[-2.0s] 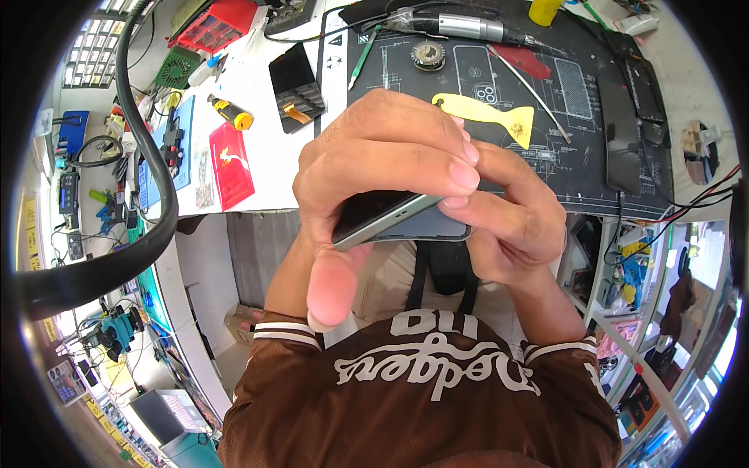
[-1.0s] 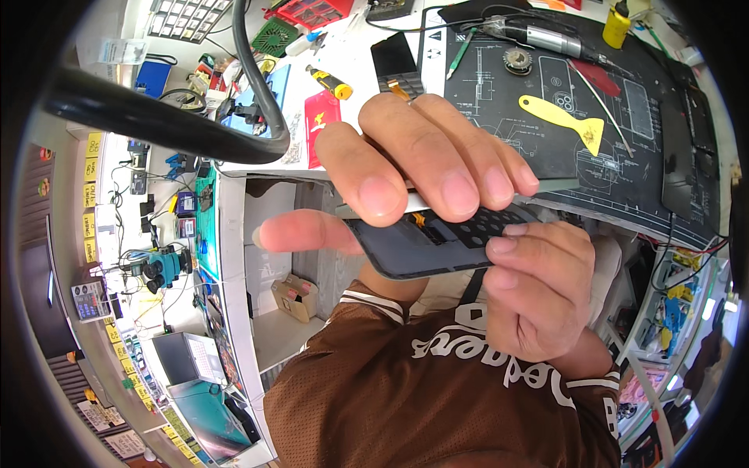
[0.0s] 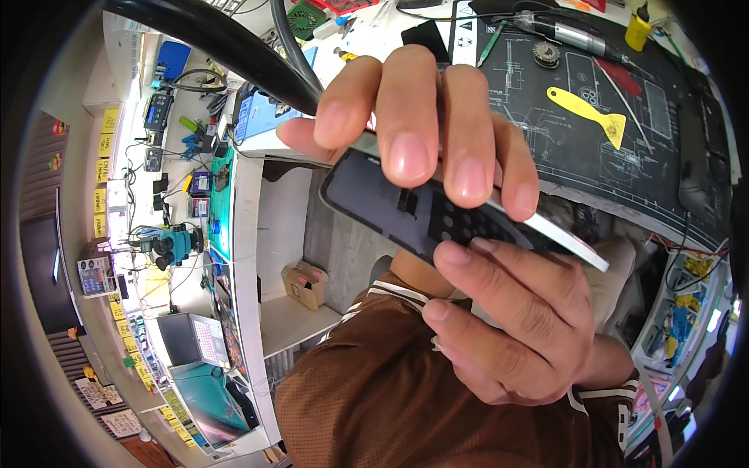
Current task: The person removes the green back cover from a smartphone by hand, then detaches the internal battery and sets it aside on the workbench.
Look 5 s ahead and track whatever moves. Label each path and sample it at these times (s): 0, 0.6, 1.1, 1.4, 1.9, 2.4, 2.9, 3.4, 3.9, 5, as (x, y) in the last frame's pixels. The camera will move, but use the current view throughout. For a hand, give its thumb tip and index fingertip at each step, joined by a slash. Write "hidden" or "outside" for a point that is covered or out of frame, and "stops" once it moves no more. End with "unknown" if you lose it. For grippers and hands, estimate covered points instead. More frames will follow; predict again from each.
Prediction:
smartphone body: (480, 199) (498, 174) (502, 188) (499, 208) (468, 258) (468, 253) (465, 250) (531, 77) (531, 58) (560, 131)
green phone back cover: (427, 220) (474, 196) (479, 193) (480, 222) (464, 245) (437, 253) (433, 239) (539, 137) (538, 109) (556, 78)
left hand: (314, 136)/(349, 142) (309, 135)/(397, 78) (307, 142)/(440, 94) (291, 175)/(448, 151) (293, 211)/(403, 252) (259, 201)/(325, 222) (268, 199)/(330, 199) (377, 38)/(581, 58) (471, 17)/(571, 51) (457, 16)/(528, 32)
right hand: (465, 333)/(441, 304) (501, 317)/(489, 283) (514, 295)/(501, 278) (533, 290)/(502, 298) (494, 332)/(485, 313) (472, 334)/(458, 323) (509, 315)/(480, 311) (549, 134)/(587, 85) (540, 97)/(548, 62) (617, 79)/(607, 65)

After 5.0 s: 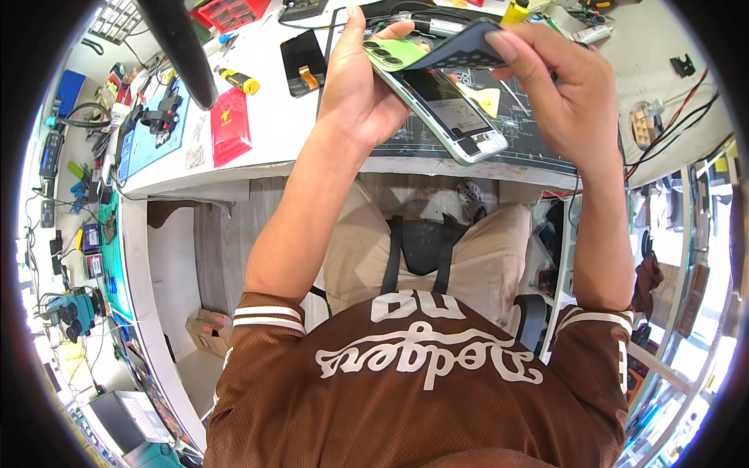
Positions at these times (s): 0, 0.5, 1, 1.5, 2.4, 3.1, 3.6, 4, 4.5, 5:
smartphone body: (442, 108) (436, 100) (420, 99) (413, 111) (418, 111) (421, 106) (422, 104) (422, 100) (424, 101) (399, 88)
green phone back cover: (439, 54) (419, 56) (401, 66) (392, 75) (393, 72) (391, 68) (392, 63) (398, 64) (412, 68) (407, 73)
left hand: (347, 14)/(413, 24) (325, 16)/(389, 30) (389, 37)/(384, 27) (416, 99)/(374, 35) (414, 103)/(378, 35) (416, 101)/(377, 33) (413, 101)/(375, 35) (416, 95)/(377, 34) (432, 103)/(386, 27) (434, 116)/(382, 32)
right hand: (497, 46)/(488, 39) (477, 65)/(455, 35) (435, 89)/(417, 68) (429, 100)/(413, 78) (434, 97)/(412, 75) (426, 92)/(414, 77) (427, 83)/(414, 73) (431, 78)/(420, 71) (403, 83)/(390, 46) (407, 82)/(393, 60)

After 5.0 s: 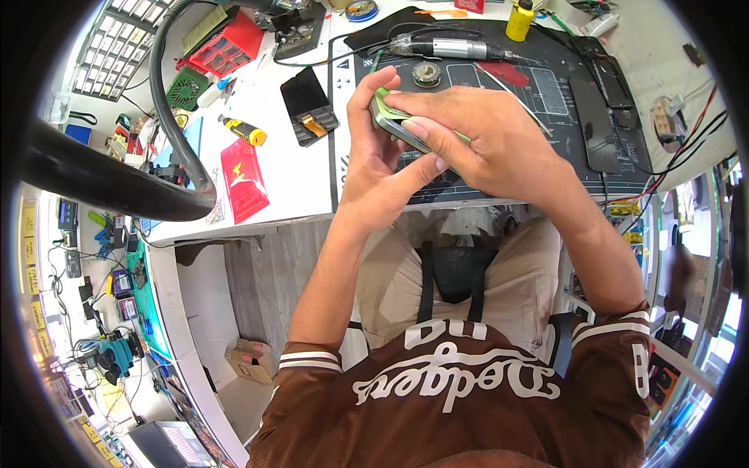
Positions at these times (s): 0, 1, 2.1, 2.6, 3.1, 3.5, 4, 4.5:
smartphone body: (410, 136) (415, 142) (451, 181) (464, 194) (466, 199) (464, 187) (453, 173) (423, 172)
green phone back cover: (415, 119) (420, 111) (461, 154) (501, 131) (484, 65) (476, 60) (457, 53) (439, 54)
left hand: (451, 164)/(381, 71) (462, 184)/(363, 75) (427, 166)/(377, 89) (396, 167)/(397, 83) (332, 145)/(440, 87) (328, 132)/(450, 87) (308, 120)/(437, 85) (328, 117)/(420, 88)
right hand: (417, 131)/(398, 105) (451, 137)/(411, 103) (544, 239)/(507, 167) (585, 179)/(546, 133) (573, 77)/(547, 59) (513, 37)/(501, 29) (509, 28)/(477, 14) (474, 76)/(461, 64)

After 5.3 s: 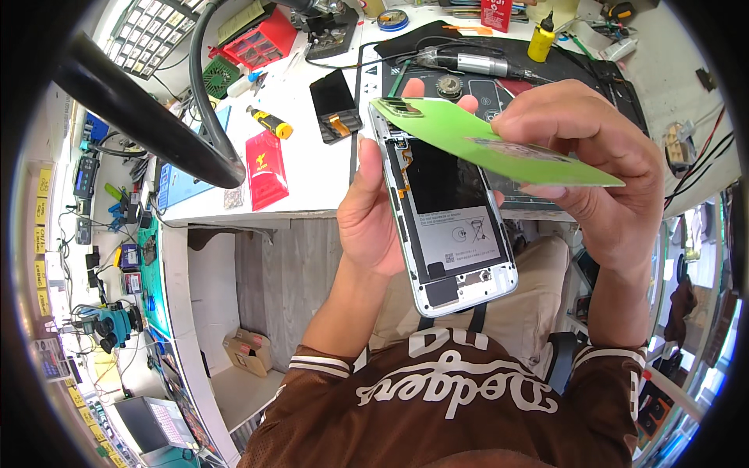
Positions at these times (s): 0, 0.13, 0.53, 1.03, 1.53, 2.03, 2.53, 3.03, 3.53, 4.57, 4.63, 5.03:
smartphone body: (445, 205) (444, 211) (434, 174) (453, 149) (488, 142) (462, 120) (471, 126) (479, 124) (455, 119) (458, 132) (461, 130) (467, 126)
green phone back cover: (486, 143) (483, 156) (437, 170) (432, 168) (456, 161) (442, 139) (441, 126) (448, 126) (421, 143) (424, 141) stops
left hand: (353, 136)/(410, 83) (361, 128)/(412, 82) (382, 133)/(449, 113) (390, 148)/(434, 137) (416, 124)/(458, 117) (456, 114)/(424, 93) (474, 120)/(431, 90) (481, 125)/(442, 87) (441, 131)/(432, 97) (447, 139)/(436, 100) stops
right hand: (531, 191)/(512, 131) (525, 193)/(511, 141) (478, 222)/(450, 207) (452, 230)/(424, 194) (472, 177)/(484, 136) (472, 143)/(478, 110) (479, 159)/(484, 119) (484, 147)/(493, 104) (462, 135)/(463, 79) (456, 123)/(454, 104) (456, 122)/(454, 101) (451, 121)/(449, 94)

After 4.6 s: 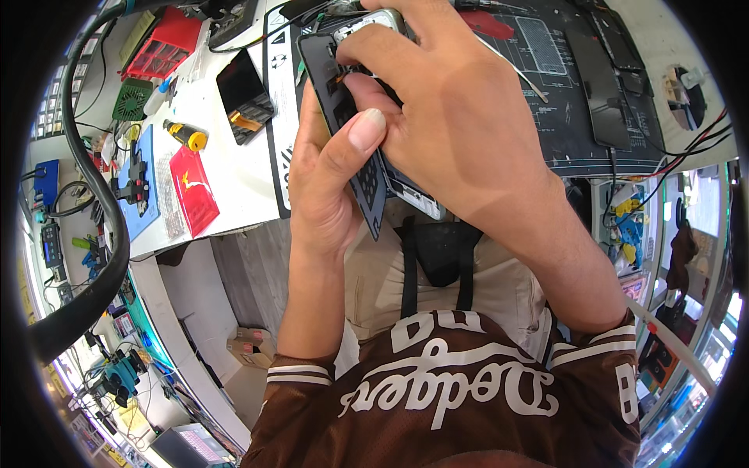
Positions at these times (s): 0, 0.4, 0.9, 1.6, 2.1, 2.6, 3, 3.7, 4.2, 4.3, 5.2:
smartphone body: (389, 103) (391, 100) (392, 95) (392, 102) (400, 112) (402, 116) (407, 114) (418, 100) (440, 109) (456, 115) (415, 300)
green phone back cover: (342, 129) (345, 129) (350, 121) (357, 135) (363, 101) (363, 97) (358, 88) (367, 124) (328, 113) (329, 101) (322, 141)
left hand: (367, 126)/(354, 65) (369, 127)/(355, 62) (376, 134)/(318, 53) (344, 102)/(333, 54) (355, 96)/(344, 74) (356, 94)/(349, 67) (350, 93)/(341, 68) (321, 92)/(347, 66) (282, 92)/(305, 70) (293, 74)/(298, 56) (297, 244)/(401, 159)
right hand: (378, 92)/(371, 61) (361, 98)/(352, 55) (353, 86)/(358, 62) (362, 80)/(367, 57) (376, 91)/(392, 67) (379, 82)/(396, 55) (390, 76)/(396, 45) (416, 86)/(418, 27) (442, 82)/(477, 12) (463, 87)/(499, 14) (421, 284)/(485, 169)

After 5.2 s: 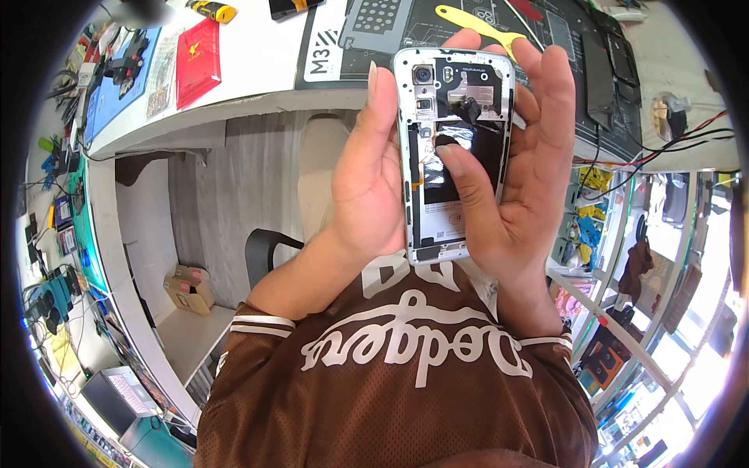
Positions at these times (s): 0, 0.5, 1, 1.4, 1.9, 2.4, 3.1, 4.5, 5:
smartphone body: (452, 154) (440, 184) (448, 195) (457, 197) (456, 192) (450, 200) (444, 195) (446, 190) (444, 198)
left hand: (354, 65)/(465, 39) (340, 87)/(461, 65) (348, 93)/(474, 64) (357, 93)/(487, 63) (377, 77)/(492, 64) (385, 87)/(488, 96) (377, 81)/(478, 78) (365, 77)/(478, 54) (351, 83)/(485, 51)
right hand: (454, 147)/(545, 45) (446, 167)/(501, 59) (466, 181)/(502, 138) (459, 195)/(492, 187) (496, 163)/(519, 134) (505, 112)/(504, 91) (496, 151)/(493, 120) (495, 179)/(505, 151) (491, 190)/(491, 195)

